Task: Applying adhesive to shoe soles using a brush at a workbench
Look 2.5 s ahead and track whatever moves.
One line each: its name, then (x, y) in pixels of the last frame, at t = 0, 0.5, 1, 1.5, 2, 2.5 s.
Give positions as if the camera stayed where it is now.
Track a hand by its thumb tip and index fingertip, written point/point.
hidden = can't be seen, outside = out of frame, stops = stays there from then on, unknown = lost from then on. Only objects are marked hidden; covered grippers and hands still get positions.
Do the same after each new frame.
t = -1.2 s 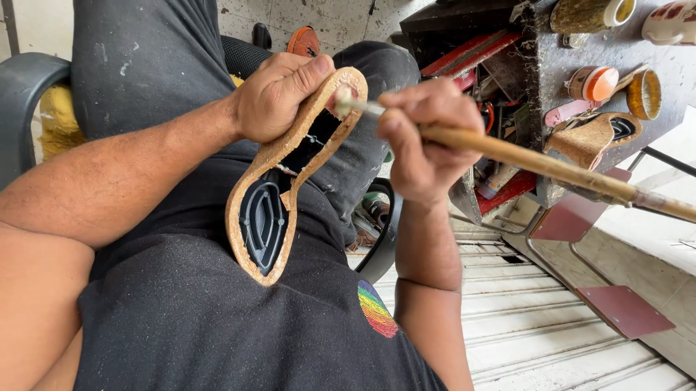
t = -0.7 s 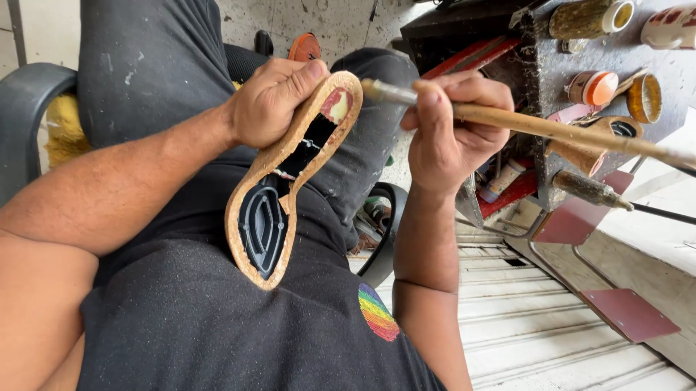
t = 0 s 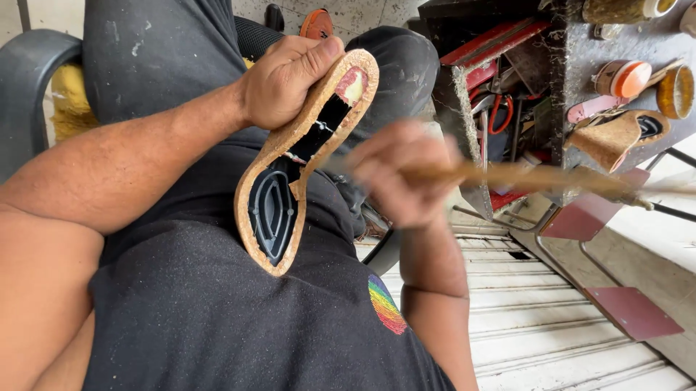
cork-wrapped shoe sole with black interior: (299, 161) (302, 163) (300, 159) (299, 155) (247, 140) (340, 78)
long wooden-handled glue brush: (522, 177) (481, 229) (445, 243) (442, 253) (546, 226) (594, 165)
left hand: (338, 39)/(306, 88) (335, 41)/(313, 93) (325, 40)/(312, 98) (328, 40)/(317, 98) (303, 77)/(307, 97) (307, 98)/(308, 41)
right hand: (371, 146)/(379, 162) (352, 151)/(377, 174) (316, 187)/(332, 192) (325, 200)/(332, 206) (445, 189)/(459, 186) (549, 158)/(552, 155)

